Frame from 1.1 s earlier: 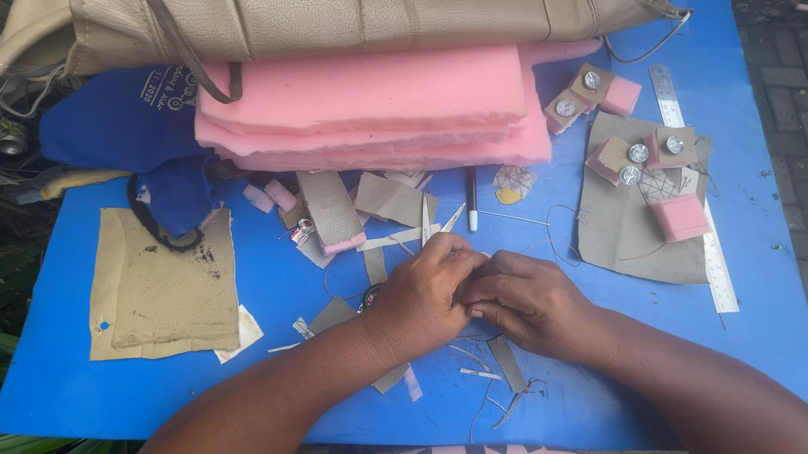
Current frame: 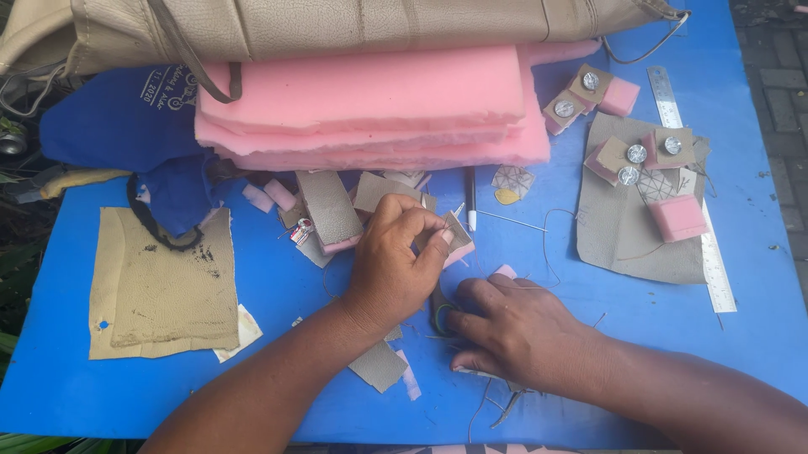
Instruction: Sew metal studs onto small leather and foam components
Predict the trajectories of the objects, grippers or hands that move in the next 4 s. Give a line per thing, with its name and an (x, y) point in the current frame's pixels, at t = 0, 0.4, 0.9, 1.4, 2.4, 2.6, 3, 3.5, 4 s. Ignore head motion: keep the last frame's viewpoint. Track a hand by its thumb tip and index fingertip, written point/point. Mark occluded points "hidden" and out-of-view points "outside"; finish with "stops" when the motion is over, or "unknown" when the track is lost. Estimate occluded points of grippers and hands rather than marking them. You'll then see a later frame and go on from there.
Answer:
leather and pink foam block with stud: (456, 238) (472, 274) (487, 295) (481, 288) (508, 353) (513, 368) (478, 280) (394, 167) (403, 176)
black-handled scissors: (437, 293) (464, 227) (447, 229) (452, 222) (528, 262) (502, 290) (449, 232) (453, 307) (460, 301)
brown thread: (548, 252) (552, 217) (550, 220) (543, 223) (576, 311) (571, 318) (549, 221) (437, 262) (440, 265)
left hand: (443, 232)/(441, 231) (459, 253)/(460, 256) (470, 277)/(471, 281) (456, 269)/(459, 276) (490, 318)/(492, 322) (500, 337)/(501, 338) (454, 251)/(454, 256) (370, 169)/(371, 171) (393, 173)/(385, 173)
right hand: (452, 365)/(443, 317) (493, 283)/(500, 271) (465, 297)/(481, 291) (473, 289)/(486, 273) (489, 306)/(487, 299) (486, 334)/(487, 308) (491, 304)/(472, 306) (496, 370)/(481, 361) (526, 349)/(487, 373)

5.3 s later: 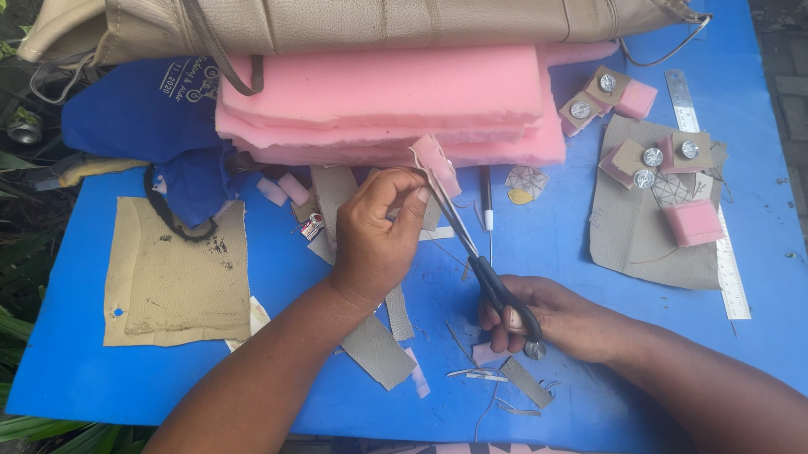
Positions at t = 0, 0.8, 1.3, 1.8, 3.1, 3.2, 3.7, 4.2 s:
leather and pink foam block with stud: (436, 166) (453, 184) (463, 196) (477, 207) (488, 280) (500, 291) (615, 210) (636, 207)
black-handled scissors: (477, 260) (494, 248) (482, 249) (488, 247) (530, 265) (527, 264) (505, 258) (505, 258)
brown thread: (448, 252) (456, 252) (453, 253) (458, 254) (417, 213) (420, 225) (459, 338) (463, 266)
left hand: (414, 180)/(416, 187) (429, 199)/(432, 192) (423, 197)/(429, 203) (449, 212)/(457, 228) (462, 241)/(468, 247) (465, 249)/(473, 254) (482, 267)/(481, 269) (500, 331)/(499, 333)
right hand: (503, 314)/(491, 330) (549, 289)/(494, 327) (524, 308)/(495, 314) (534, 301)/(508, 318) (513, 292)/(510, 259) (493, 320)/(500, 245) (625, 210)/(609, 186) (518, 326)/(494, 251)

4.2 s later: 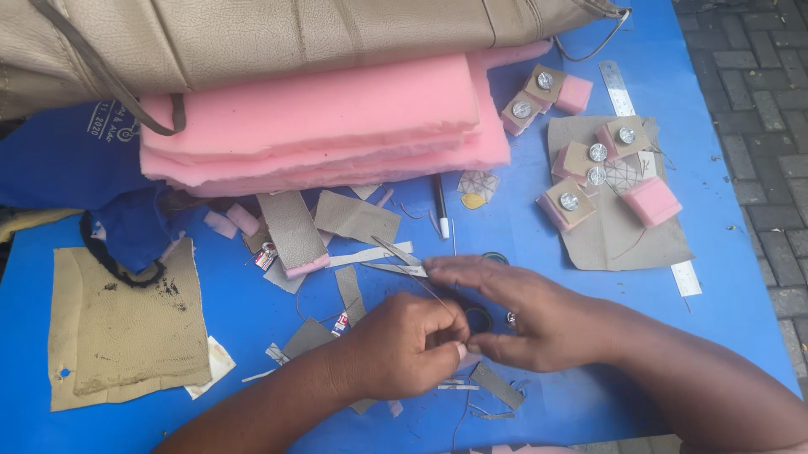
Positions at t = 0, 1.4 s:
long sewing needle: (454, 237) (474, 319)
brown thread: (417, 276) (419, 328)
left hand: (459, 337)/(457, 340) (383, 288)/(381, 305)
right hand: (475, 330)/(441, 260) (492, 314)/(487, 327)

